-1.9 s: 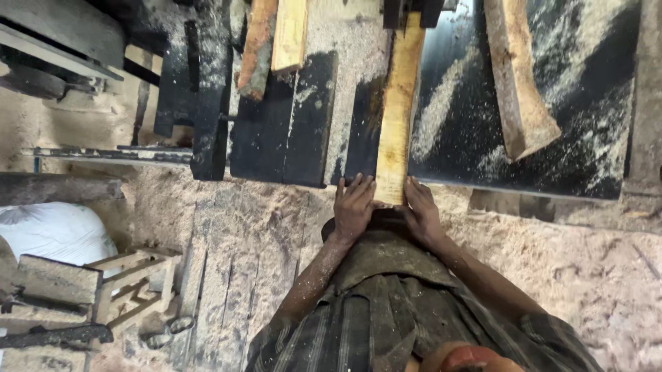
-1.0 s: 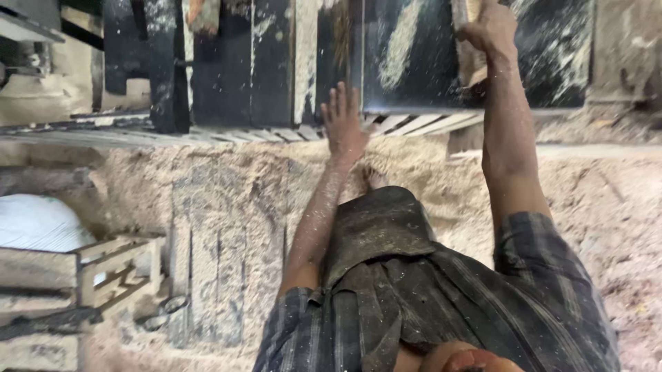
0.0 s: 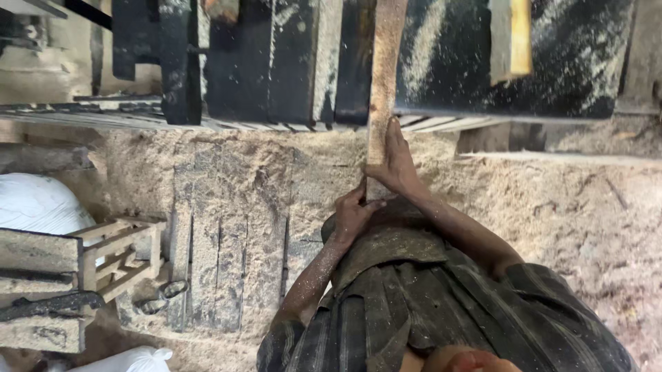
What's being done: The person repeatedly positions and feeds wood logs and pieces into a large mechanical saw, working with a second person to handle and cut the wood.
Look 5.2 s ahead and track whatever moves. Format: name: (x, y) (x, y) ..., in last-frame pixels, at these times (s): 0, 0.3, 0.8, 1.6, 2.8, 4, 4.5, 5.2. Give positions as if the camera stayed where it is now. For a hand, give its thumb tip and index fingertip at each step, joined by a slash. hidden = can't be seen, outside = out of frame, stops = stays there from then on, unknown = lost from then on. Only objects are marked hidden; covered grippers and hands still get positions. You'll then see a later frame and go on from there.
narrow yellow sawn plank: (511, 36) (511, 36) (511, 36) (511, 36) (400, 148) (402, 67) (409, 23) outside
curved bark-covered wood piece: (384, 88) (396, 50) (450, 21) outside hidden hidden hidden hidden
left hand: (386, 203)/(370, 181) (387, 196)/(375, 179) (383, 171)/(370, 150) (394, 84)/(390, 62) (394, 279)/(388, 241) (407, 230)/(393, 196) (419, 170)/(387, 114) (433, 85)/(412, 20)
right hand: (363, 169)/(394, 116) (367, 156)/(397, 106) (380, 130)/(400, 101) (419, 36)/(415, 29) (380, 235)/(411, 196) (387, 175)/(416, 134) (409, 147)/(417, 100) (436, 60)/(443, 11)

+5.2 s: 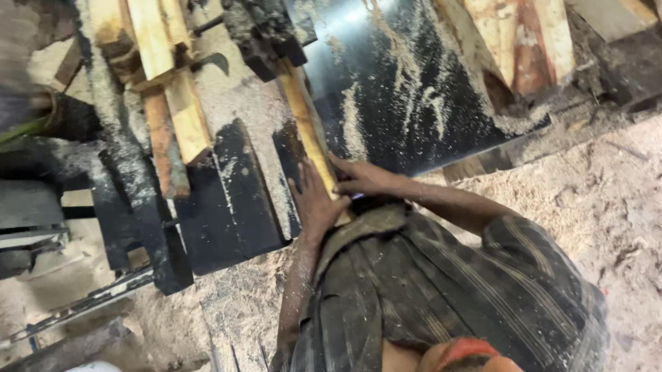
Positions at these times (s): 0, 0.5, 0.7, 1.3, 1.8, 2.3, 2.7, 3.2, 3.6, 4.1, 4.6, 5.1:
narrow yellow sawn plank: (308, 126) (318, 142) (319, 148) hidden hidden hidden hidden hidden hidden hidden hidden hidden
wide pale slab with reddish streak: (517, 46) (482, 42) (493, 64) (440, 126) (399, 217) (363, 222) (347, 184) (324, 143) (313, 115) (303, 105) (314, 119) (321, 107)
left hand: (350, 199)/(307, 162) (346, 203)/(304, 172) (347, 210)/(308, 181) (420, 191)/(394, 156) (379, 337)/(360, 298) (355, 344)/(343, 306) (344, 287)/(324, 261) (323, 266)/(302, 243) (302, 214)/(288, 197) (301, 198)/(281, 186) (311, 199)/(286, 182) (295, 205)/(269, 192)
right hand: (335, 192)/(326, 151) (433, 26)/outside (431, 38)/(473, 0) (436, 104)/(494, 85) (396, 265)/(439, 227) (361, 275)/(391, 235) (343, 226)/(371, 184) (326, 161)/(346, 119) (310, 106)/(326, 68) (314, 147)/(335, 115) (320, 142)/(336, 115) (322, 70)/(324, 62)

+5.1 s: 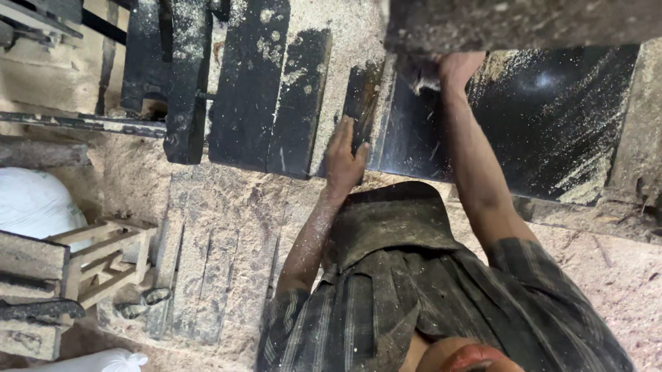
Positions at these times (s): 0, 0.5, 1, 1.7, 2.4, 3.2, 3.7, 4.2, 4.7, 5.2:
wide pale slab with reddish streak: (424, 64) (448, 32) outside (479, 93) (409, 226) (425, 179) (432, 125) (429, 101) (430, 97) (436, 80)
left hand: (366, 144)/(347, 117) (415, 130)/(390, 99) (411, 202)/(385, 170) (428, 155)/(429, 160) (362, 338)/(357, 309) (374, 294)/(371, 264) (386, 229)/(370, 191) (384, 174)/(371, 144) (375, 197)/(367, 173) (378, 183)/(368, 159)
right hand: (467, 27)/(470, 20) outside (591, 60)/(599, 51) (508, 106)/(526, 93) (424, 293)/(457, 270) (438, 240)/(474, 229) (449, 169)/(480, 160) (452, 120)/(473, 113) (417, 180)/(452, 159) (431, 169)/(455, 145)

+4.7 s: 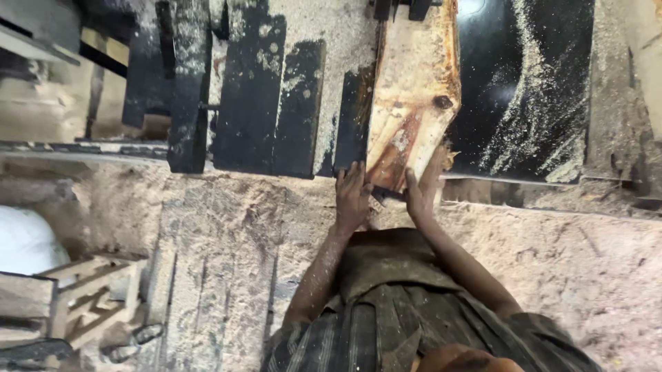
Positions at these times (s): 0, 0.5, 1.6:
wide pale slab with reddish streak: (416, 88) (420, 72) (416, 41)
left hand: (371, 182)/(362, 162) (373, 168)/(362, 148) (381, 135)/(359, 108)
right hand: (410, 165)/(442, 144) (421, 151)/(442, 128) (444, 57)/(455, 35)

